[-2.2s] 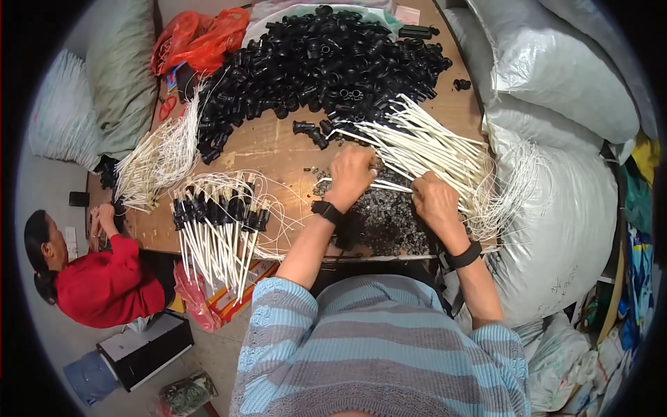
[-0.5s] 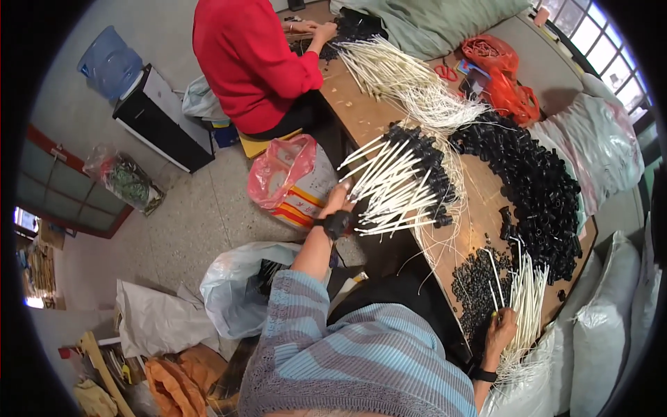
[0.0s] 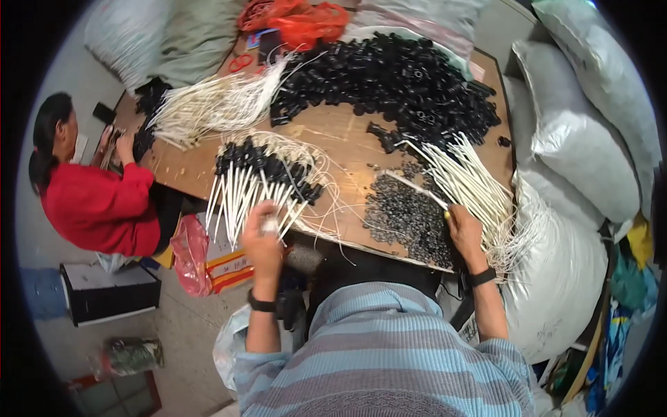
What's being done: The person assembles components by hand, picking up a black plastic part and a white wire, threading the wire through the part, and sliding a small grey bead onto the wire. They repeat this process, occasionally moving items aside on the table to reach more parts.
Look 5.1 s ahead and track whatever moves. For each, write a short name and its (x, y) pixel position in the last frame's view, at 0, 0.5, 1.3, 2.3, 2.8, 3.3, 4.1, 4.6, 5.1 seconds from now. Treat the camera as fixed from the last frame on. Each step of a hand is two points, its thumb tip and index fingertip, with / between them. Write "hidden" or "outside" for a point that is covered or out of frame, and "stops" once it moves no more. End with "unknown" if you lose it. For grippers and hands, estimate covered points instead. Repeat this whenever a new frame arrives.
white wire tube: (419, 191) (431, 217) (421, 220) (387, 203) (381, 218) (383, 228) (386, 243) (386, 242) (392, 231)
black plastic part: (376, 130) (373, 135) (398, 197) (386, 206) (401, 217) (403, 227) (409, 239) (408, 237) (410, 231)
left hand: (272, 221)/(274, 203) (376, 158)/(386, 151) (386, 202)/(400, 197) (391, 219)/(394, 209) (380, 224)/(397, 210) (391, 225)/(402, 214) (343, 195)/(351, 184) (343, 198)/(348, 188) (383, 208)/(389, 203)
right hand: (448, 214)/(451, 211) (445, 230)/(443, 223) (422, 223)/(423, 222) (406, 232)/(407, 218) (414, 224)/(412, 218) (408, 231)/(405, 220) (414, 233)/(412, 232) (414, 232)/(413, 231) (415, 224)/(413, 225)

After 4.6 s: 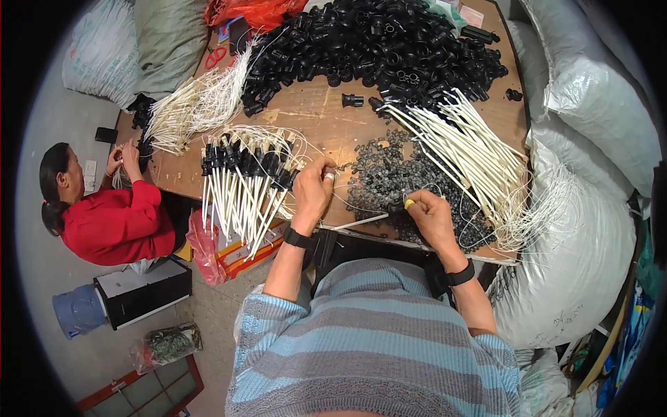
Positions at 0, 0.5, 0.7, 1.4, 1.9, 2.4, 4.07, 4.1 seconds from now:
white wire tube: (377, 218) (383, 206) (370, 201) (367, 206) (375, 210) (363, 213) (387, 235) (388, 231)
black plastic part: (398, 214) (399, 207) (399, 205) (391, 205) (395, 206) (393, 206) (374, 248) (373, 245)
left hand: (328, 175)/(332, 164) (369, 183)/(374, 177) (394, 192)/(401, 187) (385, 190)/(390, 180) (388, 210)/(396, 198) (391, 213)/(397, 200) (377, 247)/(384, 249) (377, 245)/(384, 248)
right hand: (408, 205)/(408, 204) (408, 197)/(407, 198) (403, 192)/(405, 192) (403, 202)/(402, 197) (415, 209)/(406, 197) (407, 211)/(406, 197) (378, 243)/(378, 241) (378, 240)/(379, 239)

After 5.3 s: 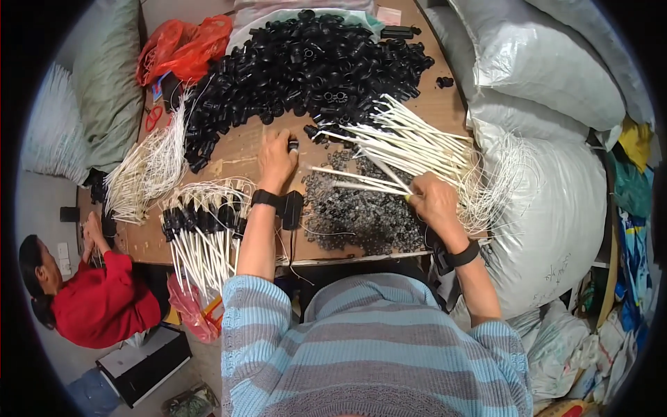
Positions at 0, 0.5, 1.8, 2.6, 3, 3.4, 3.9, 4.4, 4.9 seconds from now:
white wire tube: (372, 189) (361, 190) (318, 218) (333, 228) (330, 241) (342, 236) (324, 236) stops
black plastic part: (293, 145) (300, 188) (325, 212) (342, 223) (342, 238) (356, 227) (353, 223) (350, 225) (342, 222)
white wire tube: (387, 170) (345, 179) stops
left hand: (291, 148)/(291, 133) (300, 192)/(305, 181) (320, 223)/(326, 203) (335, 228)/(341, 210) (328, 230)/(334, 222) (298, 201)/(305, 191) (343, 208)/(342, 196) (337, 214)/(338, 201) (342, 226)/(344, 212)
right hand: (412, 195)/(417, 190) (389, 204)/(382, 193) (359, 220)/(353, 212) (359, 225)/(351, 216) (350, 236)/(346, 233) (363, 214)/(363, 212) (352, 213)/(348, 210) (357, 212)/(355, 211) (369, 227)/(350, 216)

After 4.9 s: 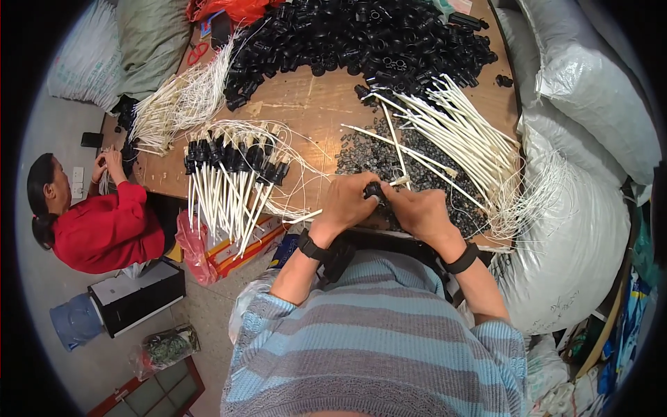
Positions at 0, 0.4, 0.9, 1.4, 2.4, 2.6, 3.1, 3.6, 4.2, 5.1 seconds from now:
white wire tube: (352, 199) (340, 205) (321, 180) hidden hidden hidden hidden hidden hidden hidden
black plastic part: (374, 191) (380, 193) (321, 180) hidden hidden hidden hidden hidden hidden hidden
white wire tube: (396, 144) (396, 144) (396, 144) (397, 145) (395, 178) (359, 193) (361, 169) (349, 191) (352, 196) (353, 205)
black plastic part: (363, 93) (363, 93) (363, 93) (363, 91) (362, 173) (392, 194) (357, 172) (372, 186) (372, 195) (385, 197)
left hand: (372, 195)/(377, 181) (375, 198)/(378, 184) (325, 179)/(325, 169) (361, 115)/(363, 97) (350, 168)/(365, 159) (387, 196)/(397, 182) (369, 183)/(369, 172) (358, 193)/(373, 175) (362, 193)/(374, 176) (372, 185)/(382, 181)
right hand: (399, 202)/(384, 186) (385, 197)/(387, 187) (399, 175)/(402, 148) (409, 178)/(422, 172) (430, 192)/(432, 169) (410, 191)/(409, 181) (383, 196)/(384, 186) (389, 190)/(388, 186) (383, 195)/(378, 185) (390, 183)/(389, 182)

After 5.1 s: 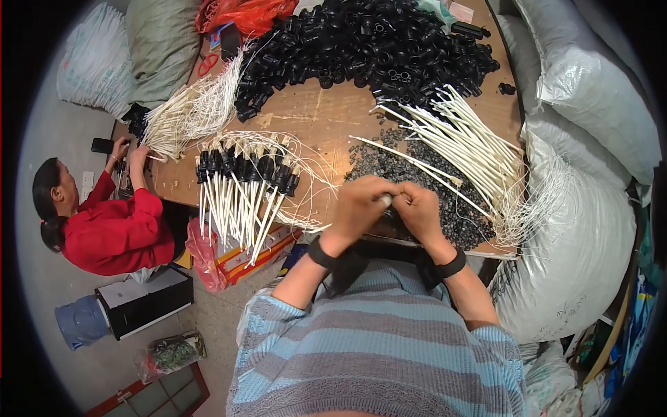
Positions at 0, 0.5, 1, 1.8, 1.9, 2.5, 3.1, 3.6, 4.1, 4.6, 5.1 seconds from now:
white wire tube: (360, 214) (376, 191) (368, 205) (350, 203) (348, 202) (337, 206) (359, 245) (379, 239) (316, 209) (261, 181) hidden
black plastic part: (391, 206) (388, 198) (383, 204) (383, 201) (392, 202) (381, 211) (369, 237) (372, 245) (343, 204) (276, 156) hidden
left hand: (378, 195)/(388, 190) (381, 191)/(386, 182) (376, 193)/(379, 188) (377, 205)/(387, 189) (381, 207)/(390, 190) (374, 215)/(377, 209) (367, 247)/(372, 228) (377, 247)/(383, 247) (336, 213)/(338, 198) (284, 159)/(270, 133) (320, 71)/(304, 48)
right hand: (396, 192)/(395, 192) (398, 194)/(399, 197) (395, 202)/(393, 195) (403, 214)/(397, 198) (400, 210)/(400, 197) (387, 220)/(396, 221) (389, 238)/(395, 215) (379, 238)/(386, 233) (402, 236)/(373, 215) (386, 227)/(381, 198) (405, 221)/(407, 186)

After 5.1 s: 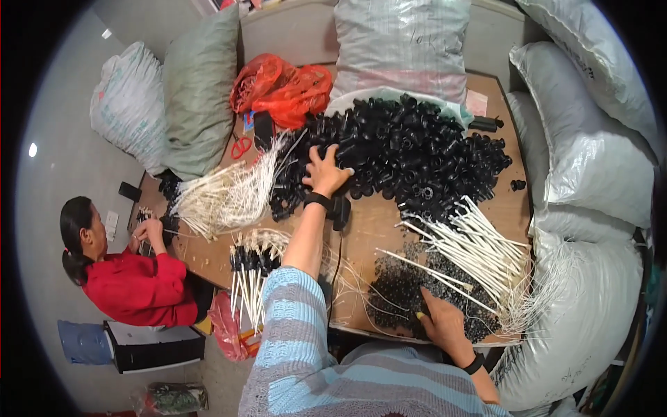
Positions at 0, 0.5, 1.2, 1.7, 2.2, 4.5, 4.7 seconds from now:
white wire tube: (425, 268) (425, 268) (423, 266) (428, 303) (413, 300) (398, 296) (399, 305)
black plastic part: hidden hidden (377, 252) (412, 295) (423, 299) (407, 293) (405, 298)
left hand: (349, 173)/(334, 148) (373, 219)/(380, 187) (377, 261)/(379, 247) (399, 291)/(415, 286) (418, 304)/(433, 294) (392, 300)/(411, 284) (397, 306)/(410, 283)
right hand: (421, 318)/(424, 289) (440, 296)/(443, 276) (454, 278)/(457, 276) (420, 302)/(424, 294) (451, 286)/(450, 265) (416, 302)/(413, 293) (414, 305)/(411, 295)

